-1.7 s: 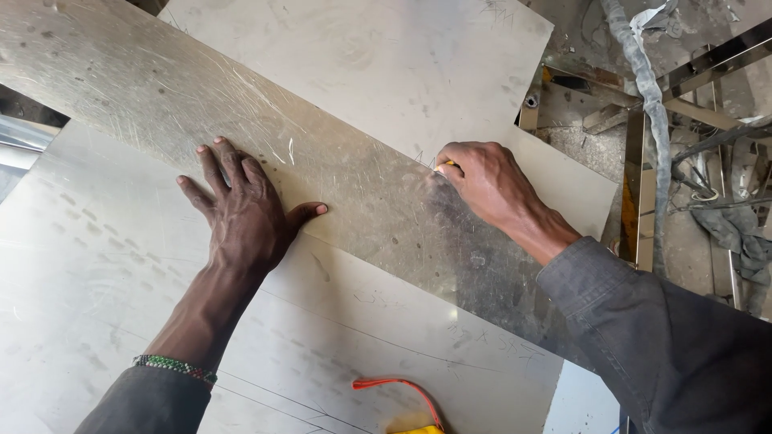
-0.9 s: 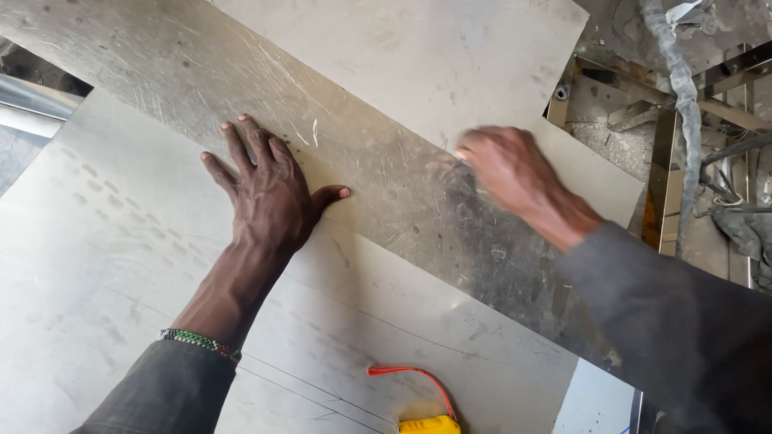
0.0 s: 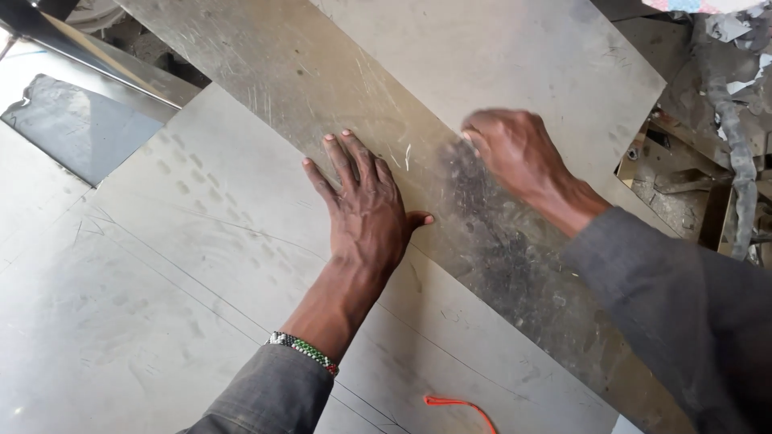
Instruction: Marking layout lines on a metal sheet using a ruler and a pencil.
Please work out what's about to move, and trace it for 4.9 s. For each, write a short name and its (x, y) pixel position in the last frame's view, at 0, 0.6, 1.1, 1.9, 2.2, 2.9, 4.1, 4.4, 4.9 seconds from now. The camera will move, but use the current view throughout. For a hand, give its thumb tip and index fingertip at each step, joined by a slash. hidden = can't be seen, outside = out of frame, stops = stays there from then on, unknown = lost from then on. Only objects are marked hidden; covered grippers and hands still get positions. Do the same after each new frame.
short yellow pencil: (467, 131) (397, 65) outside (398, 68) (420, 90) (632, 245) (583, 286) (579, 298) (574, 288)
left hand: (434, 220)/(367, 157) (435, 222)/(367, 161) (434, 219)/(369, 156) (434, 219)/(369, 159) (434, 221)/(365, 161) (432, 214)/(361, 147) (409, 219)/(367, 177) (383, 200)/(365, 198) (370, 198)/(363, 201)
right hand: (473, 127)/(475, 151) (407, 61)/(402, 82) (322, 3)/(329, 13) (333, 7)/(343, 20) (416, 81)/(422, 98) (630, 248)/(620, 243) (590, 280)/(580, 283) (591, 287)/(576, 289) (584, 281)/(570, 285)

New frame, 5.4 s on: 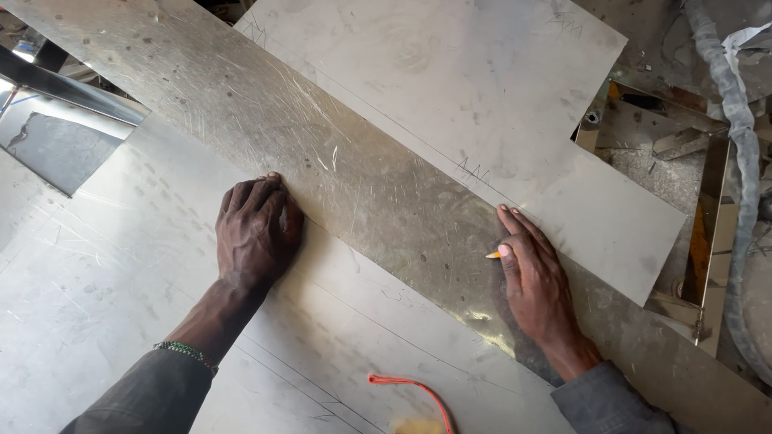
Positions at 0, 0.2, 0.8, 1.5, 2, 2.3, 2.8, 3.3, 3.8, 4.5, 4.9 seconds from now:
short yellow pencil: (498, 254) (498, 247) (493, 243) (491, 271) stops
left hand: (285, 191)/(287, 193) (285, 192)/(286, 193) (329, 210)/(296, 173) (326, 209)/(304, 157) (316, 202)/(303, 159) stops
right hand: (505, 244)/(500, 249) (502, 239)/(497, 244) (499, 236)/(495, 243) (500, 269)/(493, 277) stops

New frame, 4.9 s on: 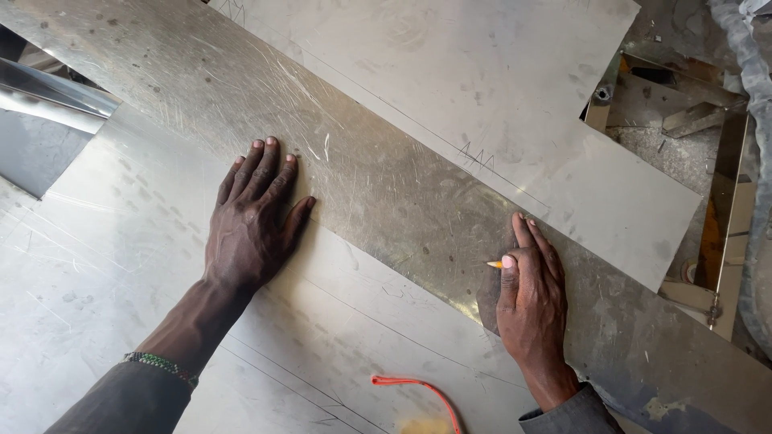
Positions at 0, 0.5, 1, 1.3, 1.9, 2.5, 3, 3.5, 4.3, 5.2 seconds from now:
short yellow pencil: (499, 264) (500, 265) (501, 265) (531, 211) (496, 188) (544, 224) (382, 119) (265, 42) outside (487, 181)
left hand: (309, 199)/(293, 156) (309, 200)/(293, 159) (312, 200)/(294, 159) (314, 202)/(294, 159) (334, 220)/(286, 159) (333, 220)/(285, 158) (333, 218)/(285, 158) (323, 213)/(274, 153) (316, 209)/(272, 152) (331, 217)/(282, 157)
right hand: (509, 262)/(503, 266) (509, 261)/(502, 266) (510, 262)/(500, 265) (520, 214)/(517, 210) (491, 185)/(497, 197) (554, 227)/(533, 214) (403, 113)/(387, 128) (269, 31)/(274, 54) outside/(204, 5) (486, 181)/(509, 193)

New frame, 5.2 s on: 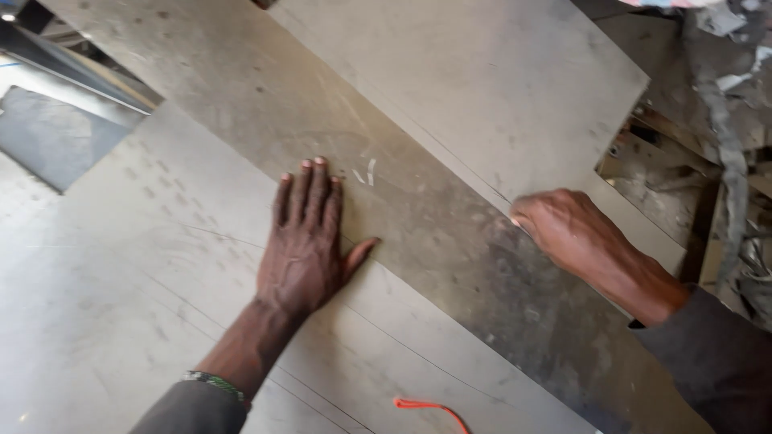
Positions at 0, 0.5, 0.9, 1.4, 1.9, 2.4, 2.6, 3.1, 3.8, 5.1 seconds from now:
long steel strip ruler: (396, 194) (404, 204) stops
short yellow pencil: (517, 218) (546, 284) (542, 292) (540, 295) (551, 299) (534, 308) stops
left hand: (378, 241)/(336, 177) (373, 247)/(342, 187) (369, 260)/(342, 200) stops
right hand: (515, 218)/(540, 233) (533, 282)/(534, 284) (527, 290)/(534, 295) (527, 291)/(532, 297) (534, 298)/(544, 285) (514, 306)/(534, 305) stops

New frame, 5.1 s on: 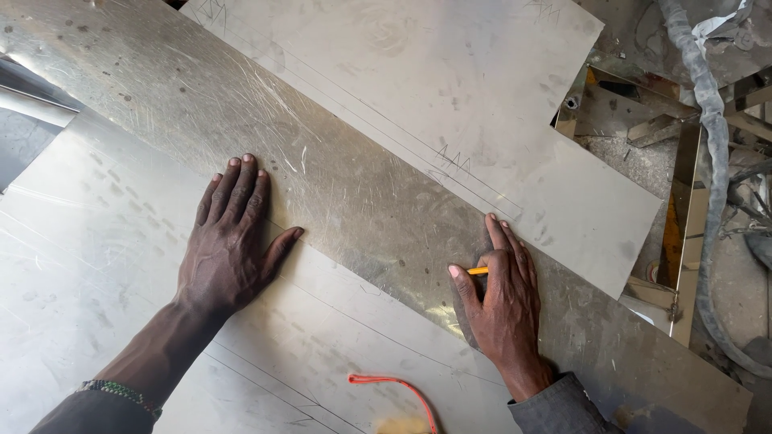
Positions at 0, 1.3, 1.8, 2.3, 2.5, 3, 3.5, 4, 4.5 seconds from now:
short yellow pencil: (476, 270) (463, 187) (461, 193) (486, 213) (427, 176) (432, 180) (313, 100) (231, 44) (218, 27)
right hand: (453, 270)/(477, 271) (460, 189)/(458, 195) (459, 188)/(457, 199) (486, 211)/(477, 213) (431, 175)/(427, 181) (436, 178)/(433, 186) (317, 91)/(320, 106) (231, 38)/(241, 52) (211, 18)/(215, 33)

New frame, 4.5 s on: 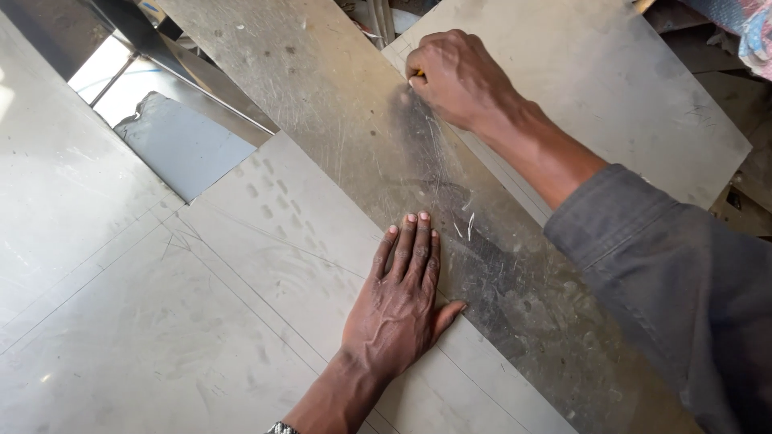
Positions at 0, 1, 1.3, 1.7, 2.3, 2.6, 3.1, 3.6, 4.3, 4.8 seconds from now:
short yellow pencil: (417, 75) (410, 61) (491, 147) (584, 267) (659, 343) (657, 356) (659, 359) (663, 364) stops
left hand: (469, 304)/(438, 231) (467, 305)/(438, 233) (467, 307)/(437, 234) (468, 309)/(441, 240) (475, 314)/(440, 242) (466, 317)/(443, 251) (457, 309)/(446, 251) (445, 294)/(438, 253) (433, 289)/(437, 252) (433, 291)/(438, 255)
right hand: (416, 66)/(411, 80) (404, 65)/(407, 76) (481, 146)/(483, 159) (582, 267)/(596, 280) (665, 345)/(646, 337) (653, 355)/(638, 352) (649, 351)/(639, 354) (652, 356)/(640, 354) stops

